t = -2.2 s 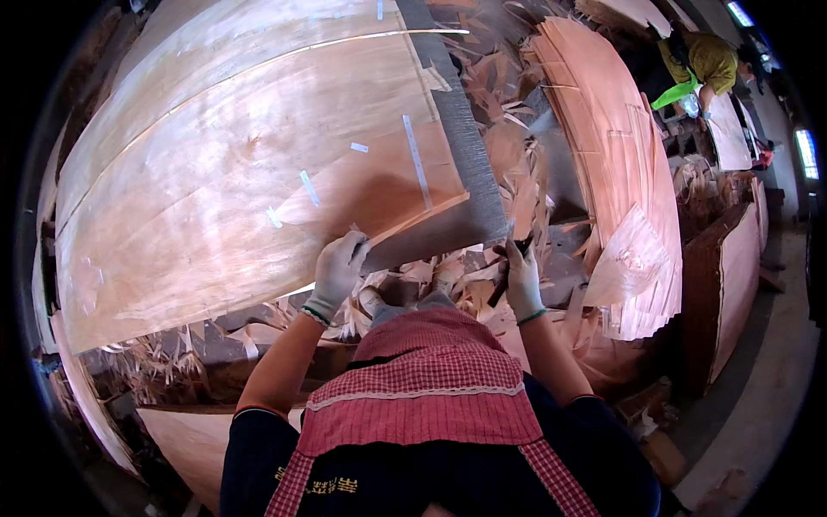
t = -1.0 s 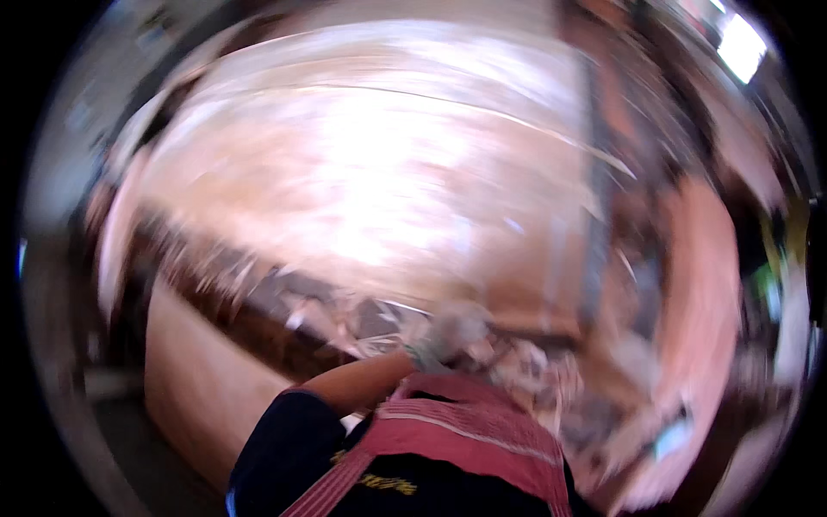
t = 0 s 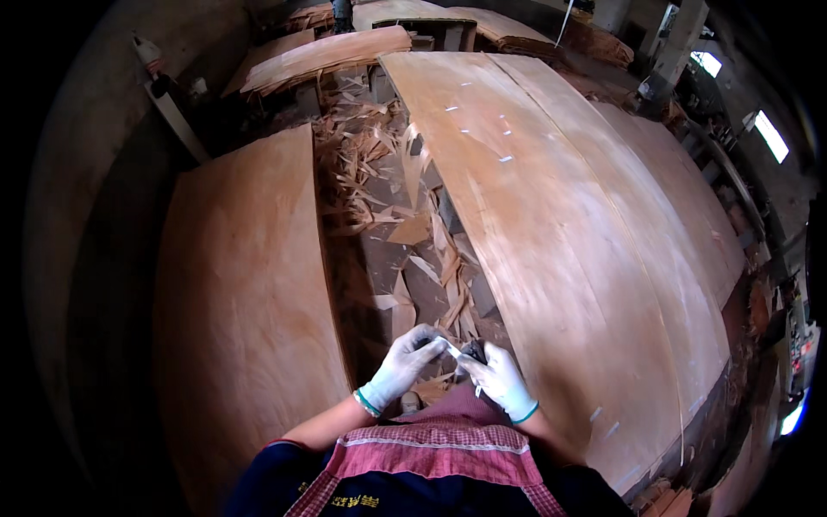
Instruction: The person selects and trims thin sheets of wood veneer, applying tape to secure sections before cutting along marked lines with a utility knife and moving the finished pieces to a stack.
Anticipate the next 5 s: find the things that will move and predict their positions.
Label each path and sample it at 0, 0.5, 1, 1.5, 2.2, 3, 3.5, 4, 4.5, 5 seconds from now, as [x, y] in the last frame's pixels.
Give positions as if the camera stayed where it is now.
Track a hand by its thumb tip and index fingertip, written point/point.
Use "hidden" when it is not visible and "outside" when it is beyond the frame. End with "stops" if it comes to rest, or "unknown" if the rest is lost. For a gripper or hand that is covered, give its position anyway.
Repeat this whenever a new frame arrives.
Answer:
large patched veneer sheet: [575, 220] [575, 220] [575, 220] [575, 220] [575, 220] [575, 220] [575, 220] [575, 220] [510, 163] [506, 143]
dark utility knife: [474, 353] [489, 200] [491, 163] [448, 131] [447, 107] [481, 114] [501, 127] [466, 178] [432, 176] [428, 165]
white tape strip: [450, 348] [473, 190] [481, 140] [439, 109] [446, 93] [484, 104] [489, 100] stops
small veneer offcut: [412, 155] [412, 155] [412, 155] [381, 160] hidden hidden hidden hidden hidden hidden
left hand: [443, 343]/[445, 342] [377, 176]/[379, 179] [402, 135]/[398, 135] [354, 155]/[355, 156] [445, 91]/[446, 94] [484, 103]/[490, 103] [490, 115]/[499, 116] [484, 134]/[496, 135] [402, 95]/[403, 93] [410, 87]/[410, 89]
right hand: [463, 358]/[465, 359] [477, 203]/[477, 203] [486, 157]/[485, 160] [445, 129]/[444, 133] [442, 103]/[442, 107] [479, 111]/[477, 114] [499, 128]/[501, 133] [462, 173]/[457, 180] [443, 175]/[441, 177] [439, 162]/[437, 166]

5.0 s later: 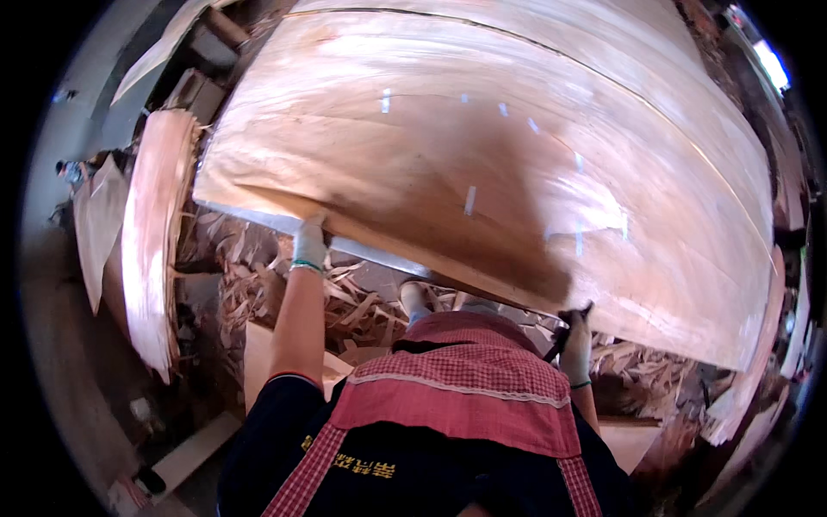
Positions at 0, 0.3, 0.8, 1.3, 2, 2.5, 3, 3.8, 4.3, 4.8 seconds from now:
large patched veneer sheet: [498, 116] [525, 105] [537, 77] [484, 85] [417, 61] [417, 61] [417, 61] [375, 12] outside outside
long thin wooden stick: [536, 45] [536, 45] [536, 45] [536, 45] [536, 45] [536, 45] [536, 45] outside outside outside
dark utility knife: [565, 333] [518, 294] [533, 219] [411, 299] [219, 195] [229, 128] [254, 118] [244, 133] [238, 78] [278, 1]
left hand: [318, 207]/[321, 209] [307, 127]/[312, 129] [284, 51]/[290, 50] [316, 199]/[327, 199] [224, 291]/[232, 287] [179, 218]/[185, 217] [191, 149]/[197, 150] [278, 28]/[286, 20] [325, 7]/[329, 7] outside
right hand: [570, 316]/[562, 314] [520, 300]/[524, 294] [536, 222]/[533, 219] [411, 305]/[414, 296] [208, 190]/[213, 194] [224, 130]/[230, 126] [250, 123]/[257, 114] [243, 134]/[252, 125] [241, 77]/[247, 75] outside

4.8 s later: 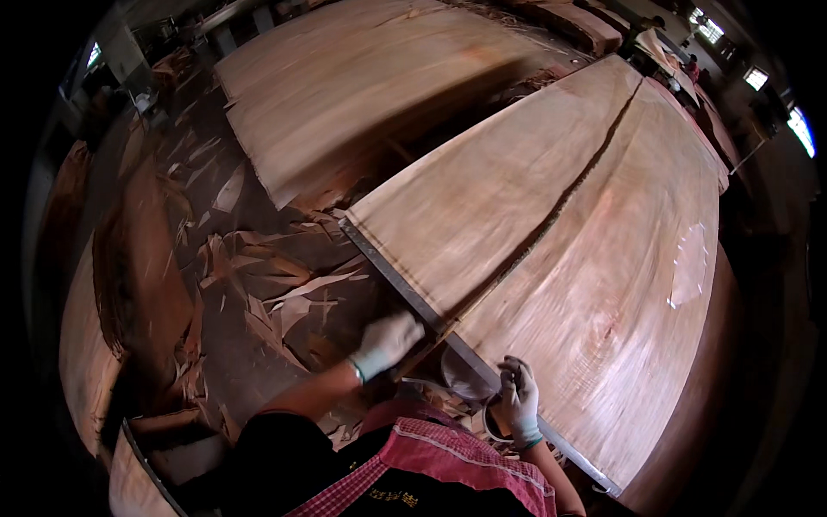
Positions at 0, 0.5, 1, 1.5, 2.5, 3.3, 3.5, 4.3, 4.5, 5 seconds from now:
large patched veneer sheet: [581, 239] [603, 200] [633, 243] [655, 263] [718, 363] [725, 419] [723, 424] [711, 445] [710, 454] [702, 445]
long thin wooden stick: [569, 194] [571, 176] [464, 347] [449, 324] [678, 483] outside hidden hidden hidden hidden
dark utility knife: [505, 385] [460, 271] [577, 362] [526, 356] [689, 486] [706, 506] [706, 505] [693, 514] outside [689, 510]
left hand: [417, 322]/[405, 322] [408, 230]/[406, 231] [448, 376]/[447, 381] [454, 337]/[445, 341] [604, 446]/[605, 441] [643, 450]/[639, 443] [652, 451]/[648, 446] [645, 474]/[641, 469] [641, 492]/[639, 487] [634, 478]/[631, 475]
right hand: [509, 375]/[504, 370] [447, 244]/[448, 250] [570, 349]/[569, 347] [521, 350]/[523, 355] [701, 473]/[695, 473] [706, 503]/[703, 505] [704, 502]/[702, 505] [692, 513]/[692, 513] outside [689, 509]/[690, 509]

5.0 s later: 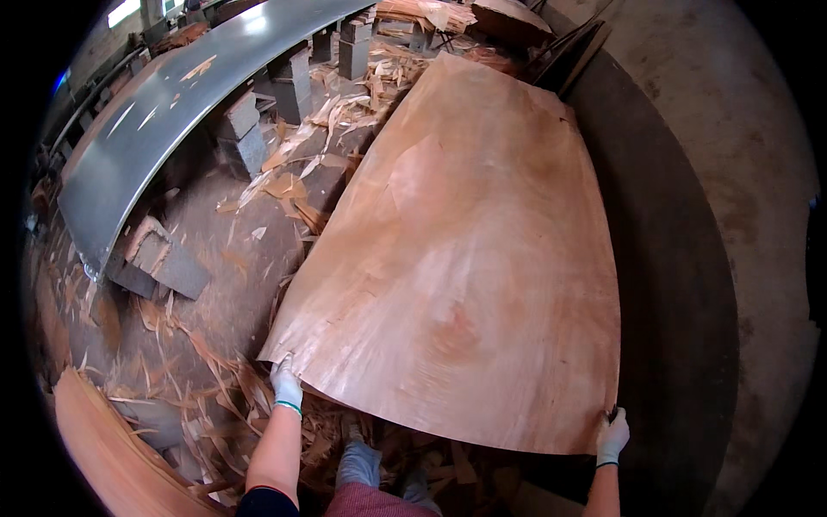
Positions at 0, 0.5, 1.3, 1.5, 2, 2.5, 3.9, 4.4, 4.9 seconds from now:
large patched veneer sheet: [465, 246] [438, 279] [445, 345] [453, 360] [466, 370] [503, 338] [519, 255] stops
long thin wooden stick: hidden hidden [516, 462] [522, 444] [538, 436] hidden [733, 330] hidden hidden
dark utility knife: [612, 415] [604, 414] [580, 432] [566, 425] [561, 426] [550, 465] hidden hidden hidden
left hand: [288, 354]/[286, 351] [328, 379]/[327, 377] [335, 410]/[338, 415] [319, 407]/[320, 408] [311, 402]/[312, 404] [399, 433]/[393, 415] [328, 476]/[318, 462] [343, 487]/[329, 471] unknown
right hand: [607, 414]/[614, 412] [596, 412]/[609, 406] [576, 433]/[584, 425] [561, 428]/[569, 426] [554, 429]/[563, 428] [546, 465]/[555, 462] [639, 471]/[647, 472] [642, 455]/[650, 455] [530, 428]/[526, 432]

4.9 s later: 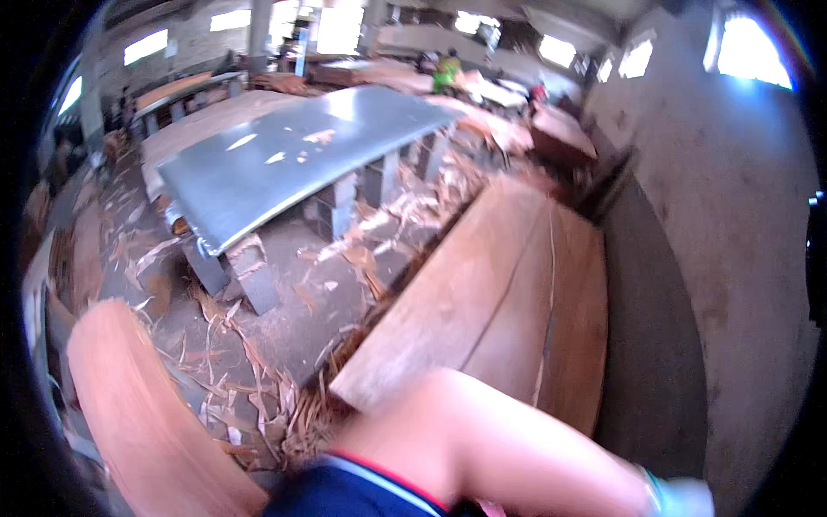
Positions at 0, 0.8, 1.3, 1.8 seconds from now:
left hand: [660, 495]/[682, 476] outside/[686, 498] [588, 487]/[636, 426] unknown
right hand: [524, 430]/[521, 436] [458, 397]/[463, 402] [427, 365]/[431, 371] [431, 374]/[434, 381]

